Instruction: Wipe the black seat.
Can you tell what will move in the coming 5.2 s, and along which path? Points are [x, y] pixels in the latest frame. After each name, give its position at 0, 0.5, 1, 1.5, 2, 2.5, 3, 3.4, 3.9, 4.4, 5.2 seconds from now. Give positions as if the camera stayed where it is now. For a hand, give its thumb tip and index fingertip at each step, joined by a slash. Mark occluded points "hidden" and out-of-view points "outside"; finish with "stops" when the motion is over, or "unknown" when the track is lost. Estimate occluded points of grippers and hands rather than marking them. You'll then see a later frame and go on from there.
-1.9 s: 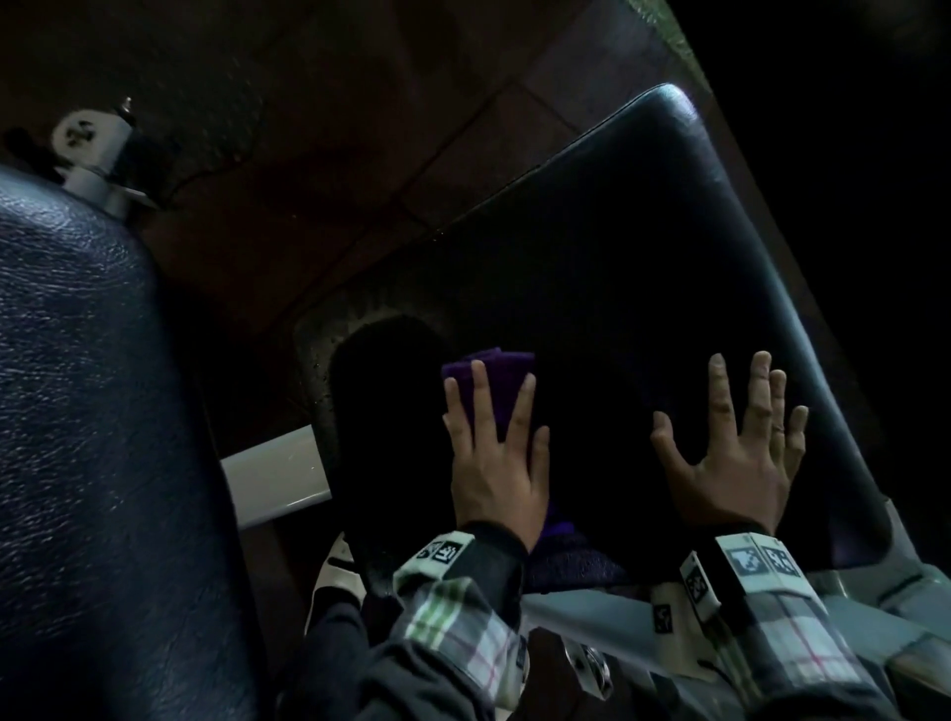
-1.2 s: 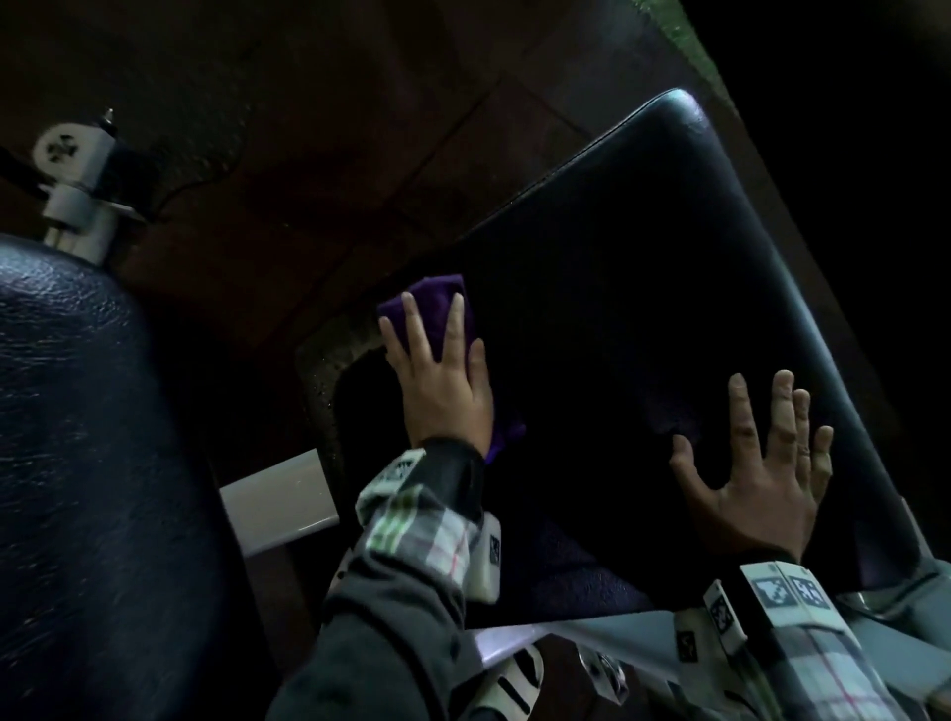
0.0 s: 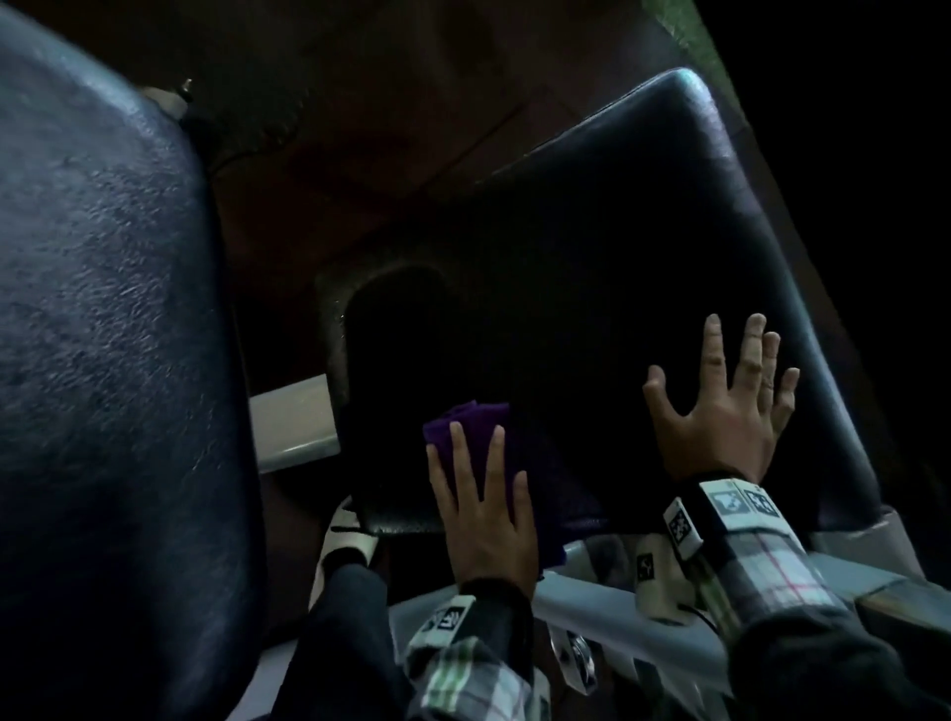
purple cloth: [474, 443] [461, 439] [427, 494] [397, 427] [401, 442] [442, 397] [395, 336] [419, 367] [429, 301] [375, 282] [364, 248]
left hand: [526, 476]/[504, 430] [512, 460]/[492, 420] [489, 497]/[452, 466] [453, 444]/[426, 406] [462, 452]/[429, 416] [497, 429]/[479, 385] [450, 354]/[421, 317] [467, 398]/[451, 353] [482, 336]/[467, 295] [421, 302]/[398, 271] [403, 259]/[387, 236]

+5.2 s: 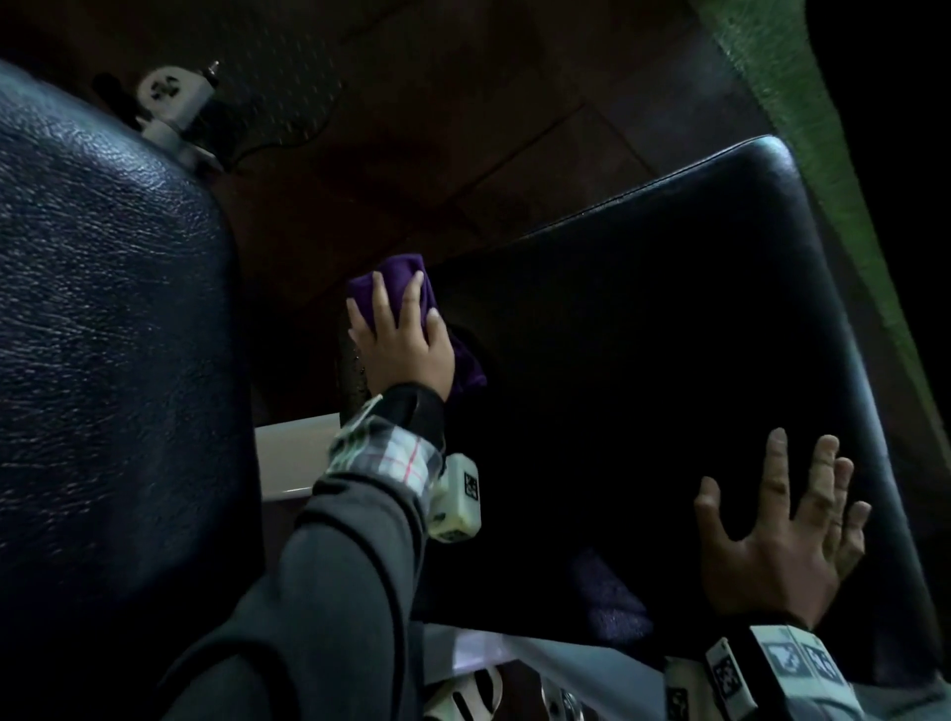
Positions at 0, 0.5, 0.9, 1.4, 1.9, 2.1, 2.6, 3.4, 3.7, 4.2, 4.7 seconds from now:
purple cloth: [394, 294] [443, 319] [378, 275] [409, 295] [388, 328] [436, 305] [361, 356] [366, 363] [423, 321] [360, 417] [348, 363]
left hand: [436, 311]/[420, 280] [493, 357]/[475, 311] [410, 280]/[384, 252] [458, 321]/[439, 290] [442, 352]/[421, 321] [486, 338]/[471, 299] [415, 372]/[387, 343] [423, 379]/[393, 352] [477, 353]/[454, 315] [420, 429]/[390, 399] [397, 376]/[358, 346]

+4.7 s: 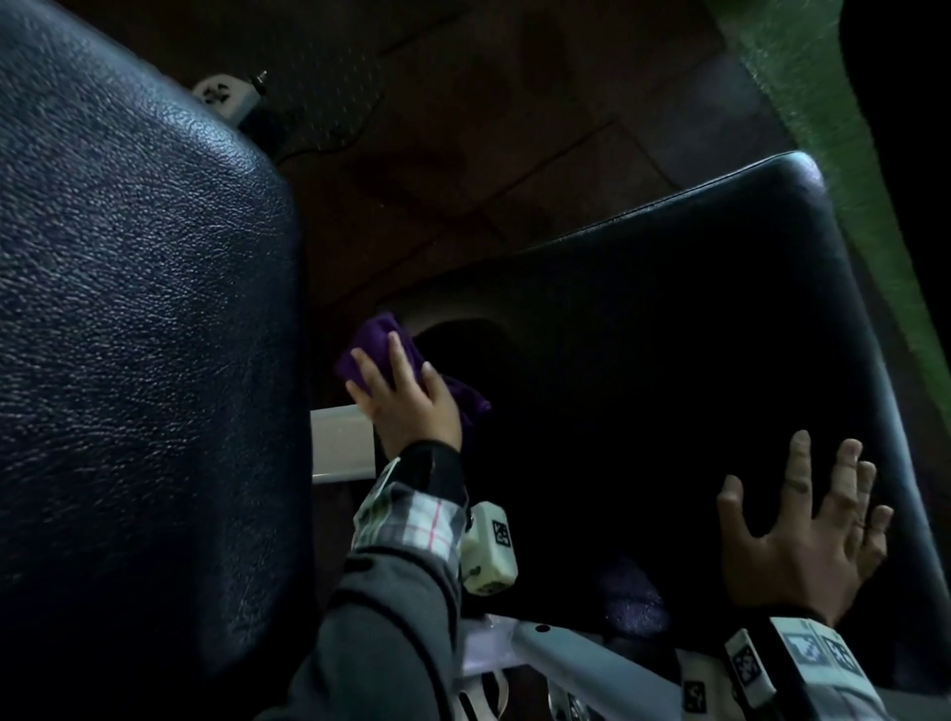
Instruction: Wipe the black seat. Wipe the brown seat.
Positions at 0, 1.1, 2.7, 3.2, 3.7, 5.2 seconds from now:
purple cloth: [382, 354] [379, 487] [384, 519] hidden hidden hidden
left hand: [427, 369]/[392, 338] [434, 515]/[406, 468] [422, 523]/[368, 494] unknown

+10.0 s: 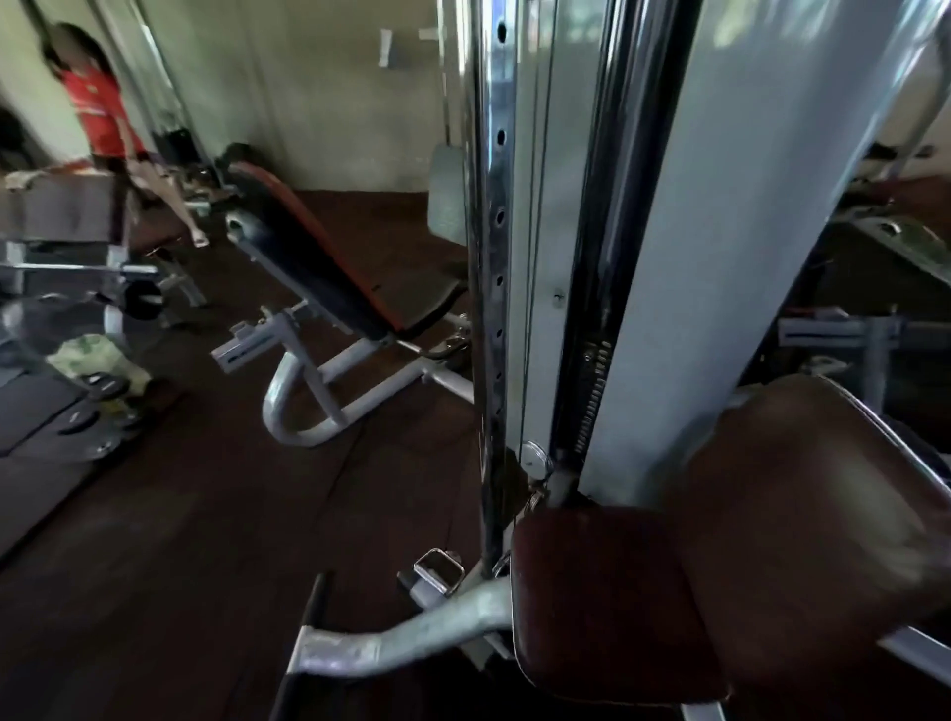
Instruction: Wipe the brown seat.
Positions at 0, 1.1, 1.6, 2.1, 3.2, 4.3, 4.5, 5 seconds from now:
purple cloth: hidden hidden hidden hidden [698, 686] [688, 652] [675, 634] [676, 620]

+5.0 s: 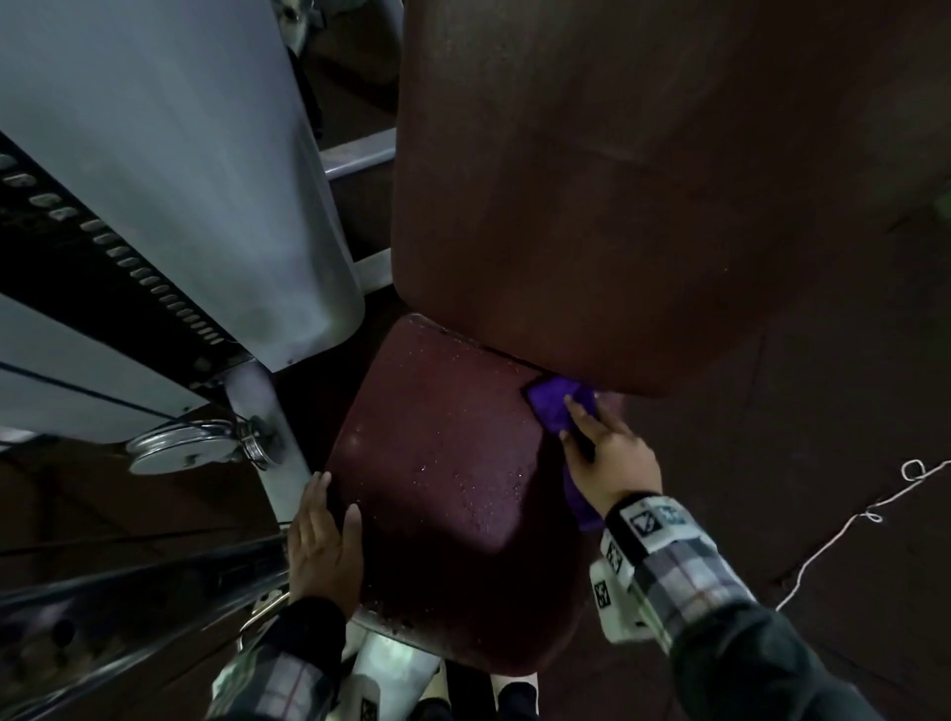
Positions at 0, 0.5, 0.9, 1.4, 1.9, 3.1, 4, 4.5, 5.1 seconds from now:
purple cloth: [563, 410] [574, 401] [575, 402] [537, 403] [525, 389] [515, 378] [453, 351] [419, 352] [425, 352]
right hand: [564, 434]/[567, 395] [569, 416]/[582, 380] [564, 434]/[580, 389] [560, 464]/[540, 407] [539, 444]/[516, 388] [537, 423]/[518, 369] [473, 403]/[455, 350] [456, 406]/[419, 362] [457, 403]/[421, 363]

